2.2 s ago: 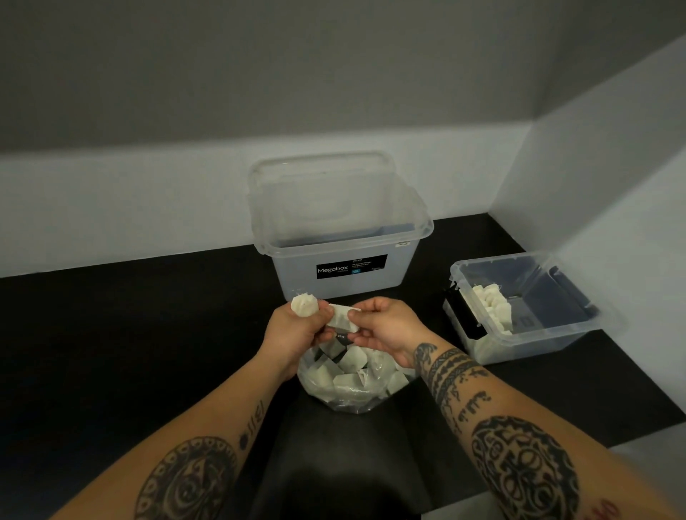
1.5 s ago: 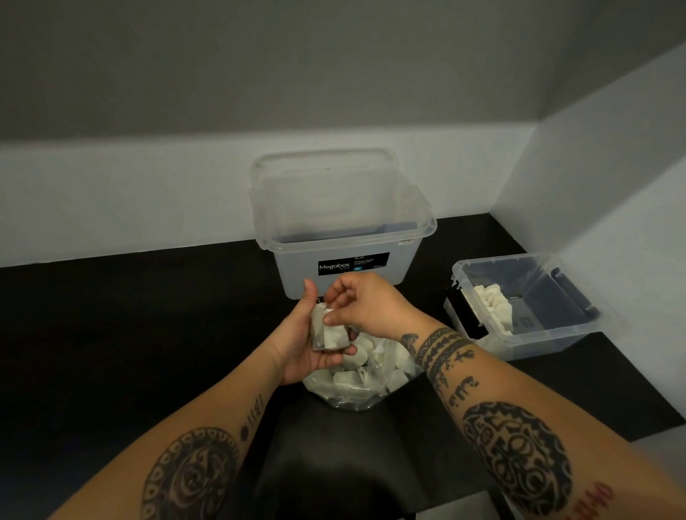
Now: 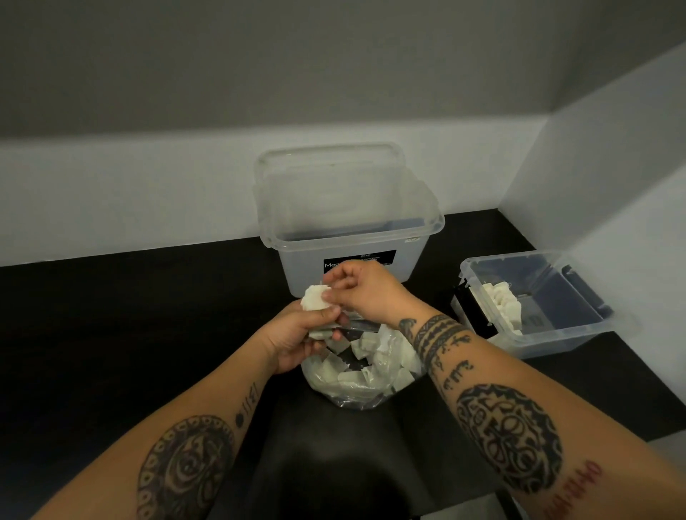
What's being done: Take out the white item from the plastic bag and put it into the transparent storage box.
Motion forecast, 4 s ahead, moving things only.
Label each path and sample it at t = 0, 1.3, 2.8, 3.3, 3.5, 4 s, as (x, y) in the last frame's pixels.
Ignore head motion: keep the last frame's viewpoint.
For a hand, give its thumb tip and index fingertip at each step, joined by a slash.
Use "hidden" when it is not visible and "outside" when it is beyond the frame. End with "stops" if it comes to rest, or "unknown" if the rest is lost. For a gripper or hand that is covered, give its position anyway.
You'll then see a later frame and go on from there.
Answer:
bunch of white sachets: (315, 307) (343, 279) (470, 269) (488, 245) (519, 246) (535, 253)
white sachet: (317, 298) (380, 280) (518, 316) (520, 318) hidden hidden
white sachet: hidden hidden hidden hidden (527, 247) (569, 262)
left hand: (342, 305)/(343, 307) (373, 279)/(369, 284) (489, 275)/(471, 267) (510, 242)/(490, 240) (532, 253)/(534, 245) (565, 265)/(552, 253)
right hand: (324, 293)/(323, 284) (374, 289)/(384, 293) (523, 320)/(515, 312) (532, 301)/(534, 303) (549, 254)/(542, 248) (569, 256)/(569, 256)

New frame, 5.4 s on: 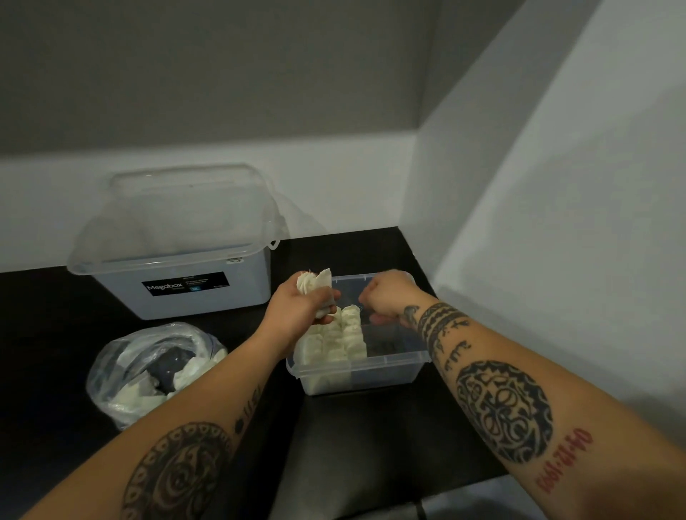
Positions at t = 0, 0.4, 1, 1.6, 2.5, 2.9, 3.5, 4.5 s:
bunch of white sachets: (311, 284) (316, 287) (303, 287) (305, 289) (322, 288) (307, 290) (308, 290) (323, 270)
white sachet: (324, 284) (335, 288) (358, 337) hidden hidden hidden hidden hidden
white sachet: hidden hidden hidden hidden (348, 295) (357, 346) (358, 368) (362, 366)
left hand: (332, 287)/(327, 277) (351, 300)/(338, 284) (322, 291)/(320, 285) (325, 294)/(322, 289) (354, 301)/(341, 283) (333, 292)/(320, 279) (332, 290)/(318, 278) (340, 283)/(336, 259)
right hand: (362, 298)/(364, 300) (343, 287)/(343, 288) (362, 332)/(359, 327) (357, 358)/(368, 348) (350, 295)/(349, 295) (365, 350)/(368, 346) (365, 353)/(370, 350) (349, 285)/(355, 272)

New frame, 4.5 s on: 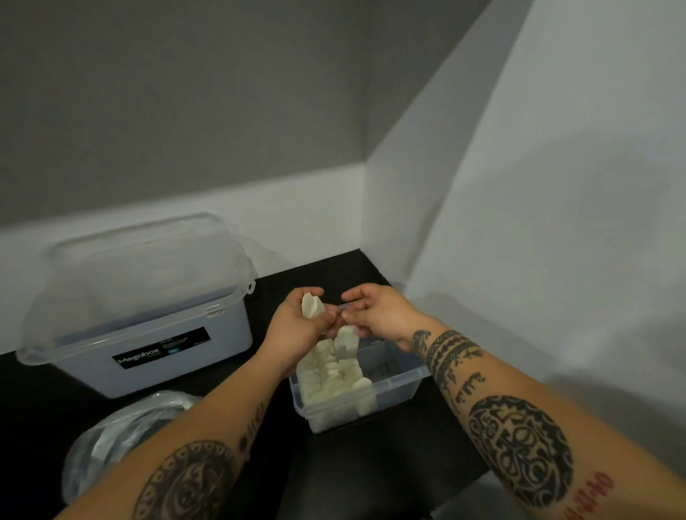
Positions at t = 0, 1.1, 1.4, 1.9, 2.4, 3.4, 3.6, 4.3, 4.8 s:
bunch of white sachets: (312, 306) (315, 316) (316, 311) (320, 304) (317, 303) (308, 302) (317, 302) (361, 324) (362, 343)
white sachet: hidden hidden hidden (340, 308) (351, 309) (358, 341) (362, 346) (362, 346) hidden
left hand: (331, 315)/(322, 293) (331, 323)/(327, 304) (331, 319)/(328, 302) (347, 309)/(333, 294) (340, 309)/(329, 292) (315, 305)/(306, 287) (316, 293)/(318, 288) (332, 293)/(336, 277) (312, 323)/(311, 304)
right hand: (341, 316)/(341, 302) (355, 364)/(354, 361) (360, 359)/(362, 358) (344, 303)/(341, 303) (356, 311)/(355, 310) (366, 342)/(368, 346) (369, 318)/(369, 321) (370, 325)/(368, 323) (367, 343)/(368, 351)

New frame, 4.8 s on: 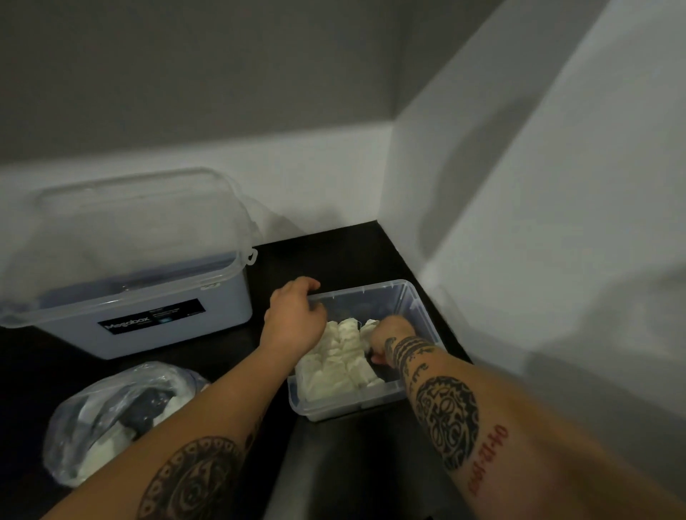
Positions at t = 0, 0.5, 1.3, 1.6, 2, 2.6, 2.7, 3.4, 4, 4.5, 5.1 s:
bunch of white sachets: hidden hidden hidden hidden hidden (174, 414) (171, 411) (71, 384) (58, 410) (30, 407) (72, 394)
white sachet: hidden hidden hidden hidden hidden hidden hidden hidden hidden (70, 425) (109, 365)
clear plastic bag: (118, 418) (118, 418) (118, 418) (118, 418) (124, 439) (129, 431) (129, 431) (106, 448) stops
left hand: (315, 305)/(317, 283) (306, 307)/(304, 285) (195, 309)/(201, 304) (121, 383)/(127, 381) (149, 425)/(168, 393) (164, 436)/(179, 412) (158, 429)/(169, 417) (70, 383)/(86, 369) (58, 401)/(69, 392) (29, 390)/(47, 381) (71, 339)/(115, 348)
right hand: (374, 332)/(375, 341) (374, 337)/(375, 336) (224, 312)/(225, 313) (143, 411)/(163, 386) (190, 414)/(206, 379) (178, 402)/(194, 355) (178, 399)/(194, 350) (132, 404)/(105, 403) (101, 488)/(85, 455) (78, 437)/(85, 421) (115, 377)/(116, 371)

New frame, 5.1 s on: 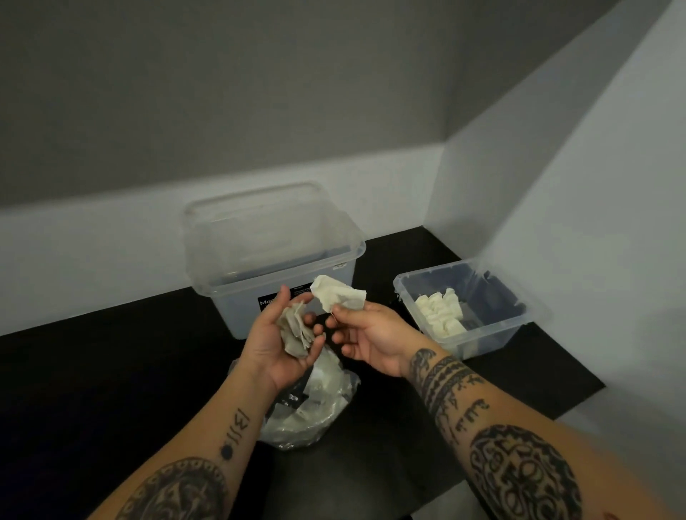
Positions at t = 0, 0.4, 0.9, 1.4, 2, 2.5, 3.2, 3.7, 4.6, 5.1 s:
bunch of white sachets: (295, 329) (328, 309) (395, 267) (436, 259) (430, 264) (430, 265) (437, 265) (444, 266) (432, 268) (433, 266)
white sachet: (343, 295) (371, 288) (440, 262) (483, 259) (467, 295) (458, 303) (477, 298) (477, 298) hidden hidden
white sachet: (323, 287) (349, 278) (412, 253) (456, 249) (446, 257) (447, 258) (459, 260) (475, 255) (459, 302) (459, 303)
left hand: (296, 287)/(316, 297) (361, 287)/(356, 293) (412, 260)/(412, 259) (458, 260)/(452, 256) (446, 261)/(440, 258) (447, 263)/(444, 262) (457, 268)/(451, 261) (465, 268)/(458, 265) (449, 268)/(446, 260) (449, 262)/(446, 262)
right hand: (329, 312)/(325, 311) (350, 302)/(348, 311) (420, 265)/(426, 245) (469, 256)/(462, 256) (474, 296)/(469, 294) (465, 305)/(462, 306) (470, 258)/(460, 262) (470, 254)/(466, 251) (467, 301)/(465, 302) (468, 299)/(463, 299)

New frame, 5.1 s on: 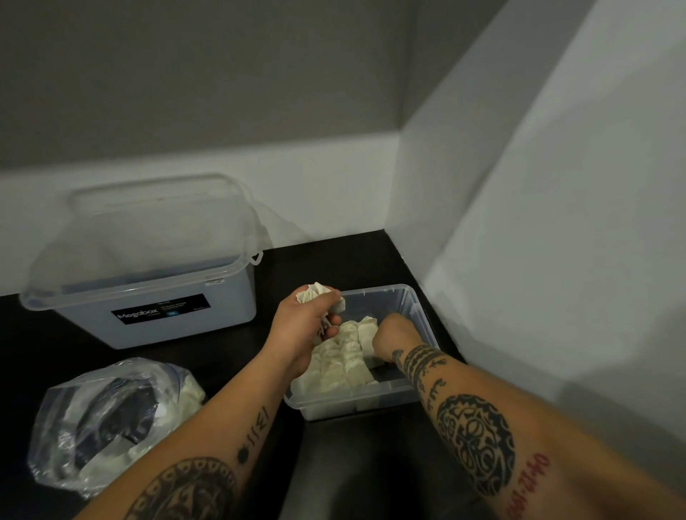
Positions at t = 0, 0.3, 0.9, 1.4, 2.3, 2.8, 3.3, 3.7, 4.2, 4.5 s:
bunch of white sachets: (317, 296) (324, 297) (325, 299) (310, 303) (311, 305) (311, 303) (318, 304) (350, 299) (347, 297) (334, 296)
white sachet: hidden hidden (356, 299) (369, 315) (370, 341) (372, 343) (377, 350) stops
white sachet: hidden hidden hidden hidden hidden hidden hidden (366, 289) (378, 297) (366, 298)
left hand: (338, 294)/(338, 292) (344, 291)/(339, 290) (355, 299)/(352, 299) (336, 299)/(335, 298) (338, 300)/(337, 301) (338, 298)/(336, 298) (337, 294)/(336, 294) (356, 297)/(365, 284) (377, 291)/(369, 287) (361, 294)/(354, 285)
right hand: (383, 335)/(382, 333) (380, 308)/(377, 297) (361, 294)/(354, 297) (373, 306)/(368, 306) (378, 354)/(379, 353) (377, 368)/(384, 363) (385, 340)/(382, 332) (359, 300)/(362, 290) (372, 301)/(377, 275) (371, 295)/(371, 288)

